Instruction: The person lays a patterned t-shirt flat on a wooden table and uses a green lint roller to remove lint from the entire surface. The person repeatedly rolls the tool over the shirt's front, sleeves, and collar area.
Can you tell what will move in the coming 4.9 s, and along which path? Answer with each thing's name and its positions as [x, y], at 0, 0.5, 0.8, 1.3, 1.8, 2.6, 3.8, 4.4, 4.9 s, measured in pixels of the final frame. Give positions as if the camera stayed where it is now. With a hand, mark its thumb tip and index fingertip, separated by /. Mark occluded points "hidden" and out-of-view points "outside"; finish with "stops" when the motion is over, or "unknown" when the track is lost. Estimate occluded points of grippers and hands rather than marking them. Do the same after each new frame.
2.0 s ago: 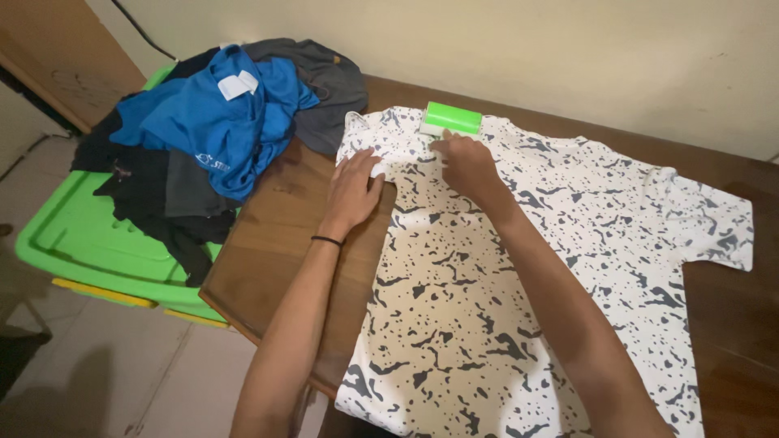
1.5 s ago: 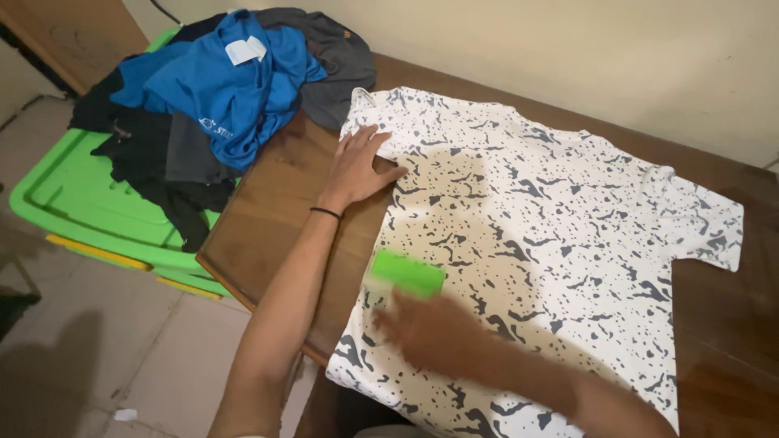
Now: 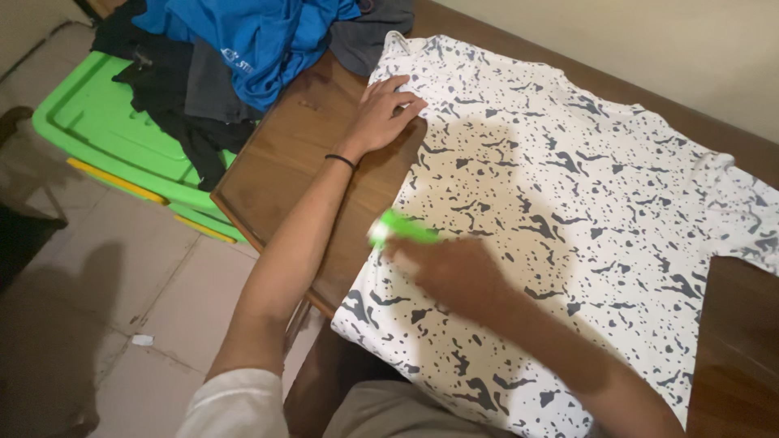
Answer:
green lint roller with white handle: [404, 234] [392, 275] [403, 259] [450, 156] [382, 302] [392, 270] [402, 334] [409, 275] [433, 217]
left hand: [419, 107]/[419, 105] [419, 110]/[418, 106] [421, 111]/[422, 104] [426, 100]/[435, 97] [444, 123]/[447, 119] [423, 117]/[427, 108] [418, 112]/[422, 97] stops
right hand: [409, 267]/[390, 254] [382, 331]/[368, 308] [384, 315]/[377, 287] [435, 210]/[432, 190] [393, 340]/[369, 330] [405, 308]/[382, 297] [406, 389]/[390, 356] [395, 347]/[379, 311] [431, 262]/[415, 242]

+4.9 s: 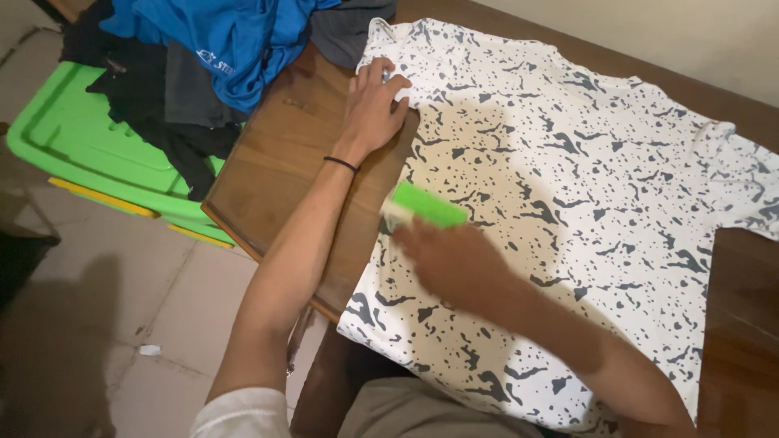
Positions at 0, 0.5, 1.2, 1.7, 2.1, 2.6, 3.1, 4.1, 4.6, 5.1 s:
green lint roller with white handle: [426, 212] [378, 328] [439, 188] [406, 217] [442, 166] [383, 303] [406, 249] [435, 265] [444, 261] [472, 211]
left hand: [405, 102]/[406, 88] [405, 101]/[406, 88] [406, 98]/[409, 87] [376, 116]/[381, 124] [353, 303]/[346, 271] [341, 301]/[331, 274] [333, 296]/[327, 285] [388, 256]/[393, 227] [363, 238]/[370, 223] [415, 275]/[412, 239]
right hand: [427, 257]/[410, 238] [379, 396]/[370, 368] [420, 242]/[411, 221] [418, 237]/[407, 223] [423, 217]/[417, 210] [368, 369]/[353, 341] [395, 303]/[374, 291] [457, 325]/[424, 296] [464, 303]/[439, 287] [476, 240]/[461, 238]

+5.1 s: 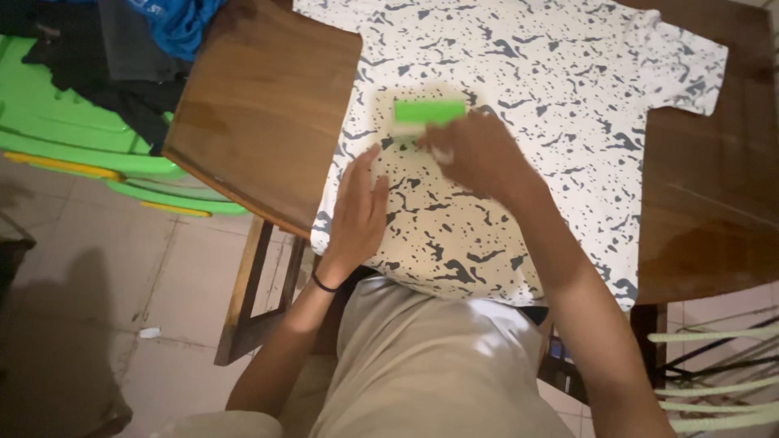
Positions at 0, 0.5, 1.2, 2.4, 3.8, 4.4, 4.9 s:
green lint roller with white handle: [428, 118] [453, 233] [472, 173] [487, 131] [535, 267] [525, 110] [545, 290]
left hand: [383, 181]/[376, 148] [396, 191]/[391, 157] [493, 315]/[515, 293] [566, 389]/[589, 356] [466, 222]/[462, 210] stops
right hand: [435, 145]/[423, 147] [481, 279]/[454, 258] [480, 184]/[486, 191] [492, 170]/[500, 150] [551, 316]/[541, 293] [528, 142]/[535, 124] [556, 336]/[546, 313]

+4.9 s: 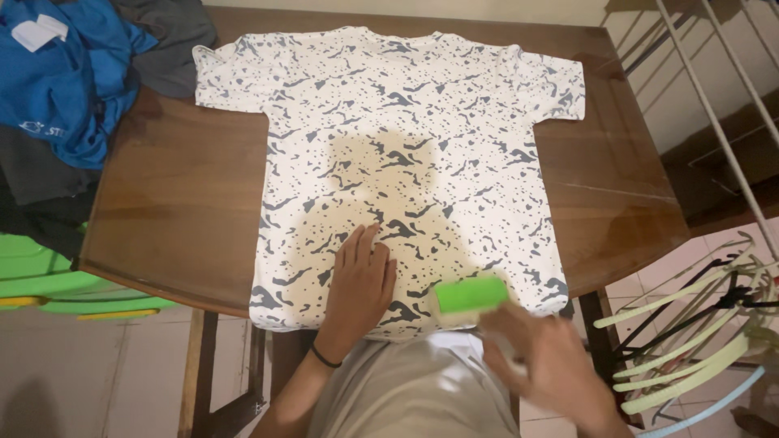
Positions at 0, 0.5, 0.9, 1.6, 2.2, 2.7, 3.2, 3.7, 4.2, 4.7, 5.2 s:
green lint roller with white handle: [471, 302] [439, 146] [453, 184] [467, 176] [481, 140] [522, 271] [494, 93] [514, 244] [497, 260] [493, 94] [516, 214]
left hand: [393, 261]/[385, 251] [394, 267]/[398, 239] [397, 267]/[401, 234] [435, 247]/[424, 216] [437, 247]/[428, 218] [439, 250]/[436, 214] [441, 253]/[439, 221] [442, 253]/[439, 221] [442, 250]/[426, 210] [450, 257]/[450, 219] [451, 260]/[446, 219]
right hand: [491, 343]/[478, 323] [444, 168]/[452, 163] [464, 207]/[468, 196] [477, 196]/[478, 199] [492, 164]/[486, 157] [549, 300]/[531, 287] [496, 119]/[495, 106] [532, 278]/[520, 258] [529, 286]/[500, 269] [465, 138]/[477, 116] [526, 246]/[527, 242]

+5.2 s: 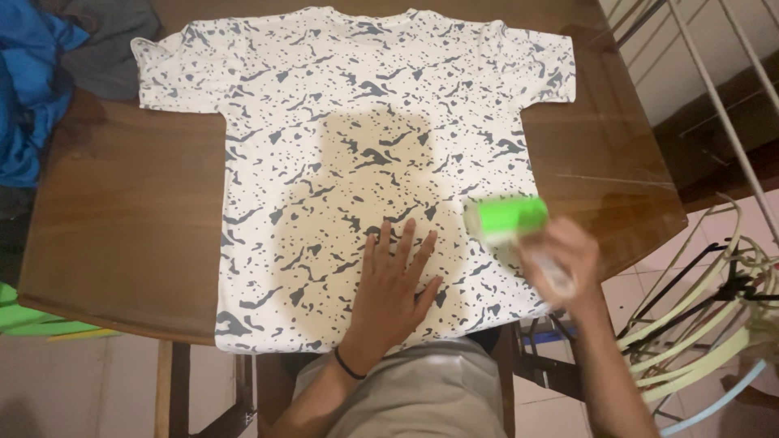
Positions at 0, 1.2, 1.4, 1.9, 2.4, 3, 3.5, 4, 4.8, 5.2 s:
green lint roller with white handle: [510, 220] [515, 296] [515, 314] [509, 126] [517, 173] [537, 271] [511, 108] [505, 280] [475, 109] [490, 257]
left hand: [440, 278]/[432, 233] [442, 278]/[431, 238] [443, 279]/[432, 238] [442, 277]/[432, 237] [440, 277]/[429, 236] [439, 276]/[428, 236] [442, 277]/[431, 237] [441, 278]/[432, 238] [438, 276]/[438, 239] [436, 293]/[432, 254]
right hand: [523, 257]/[523, 251] [522, 332]/[516, 325] [525, 356]/[521, 345] [516, 144]/[514, 137] [541, 197]/[528, 192] [558, 302]/[556, 301] [505, 159]/[506, 129] [545, 326]/[500, 301] [489, 158]/[465, 131] [528, 299]/[491, 280]

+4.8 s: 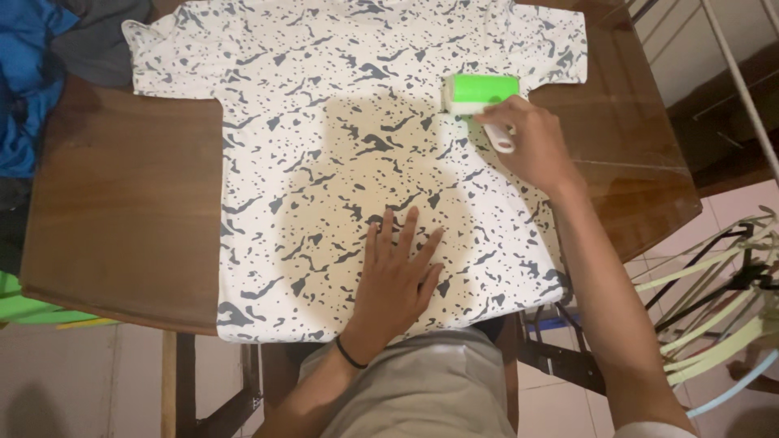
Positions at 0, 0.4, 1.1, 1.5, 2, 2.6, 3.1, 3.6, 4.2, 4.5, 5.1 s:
green lint roller with white handle: [482, 95] [493, 249] [503, 78] [502, 194] [483, 46] [460, 11] [425, 7] [432, 28] outside [423, 93] outside
left hand: [439, 267]/[440, 229] [437, 284]/[433, 244] [455, 266]/[448, 243] [427, 91]/[428, 71] [407, 22]/outside [402, 22]/outside outside outside outside outside outside
right hand: [495, 147]/[471, 118] [530, 293]/[493, 273] [515, 111]/[504, 91] [529, 199]/[498, 188] [502, 55]/[486, 46] [487, 36]/[471, 24] [444, 18]/[429, 9] [452, 57]/[433, 40] [434, 13]/outside [434, 123]/[429, 121] outside

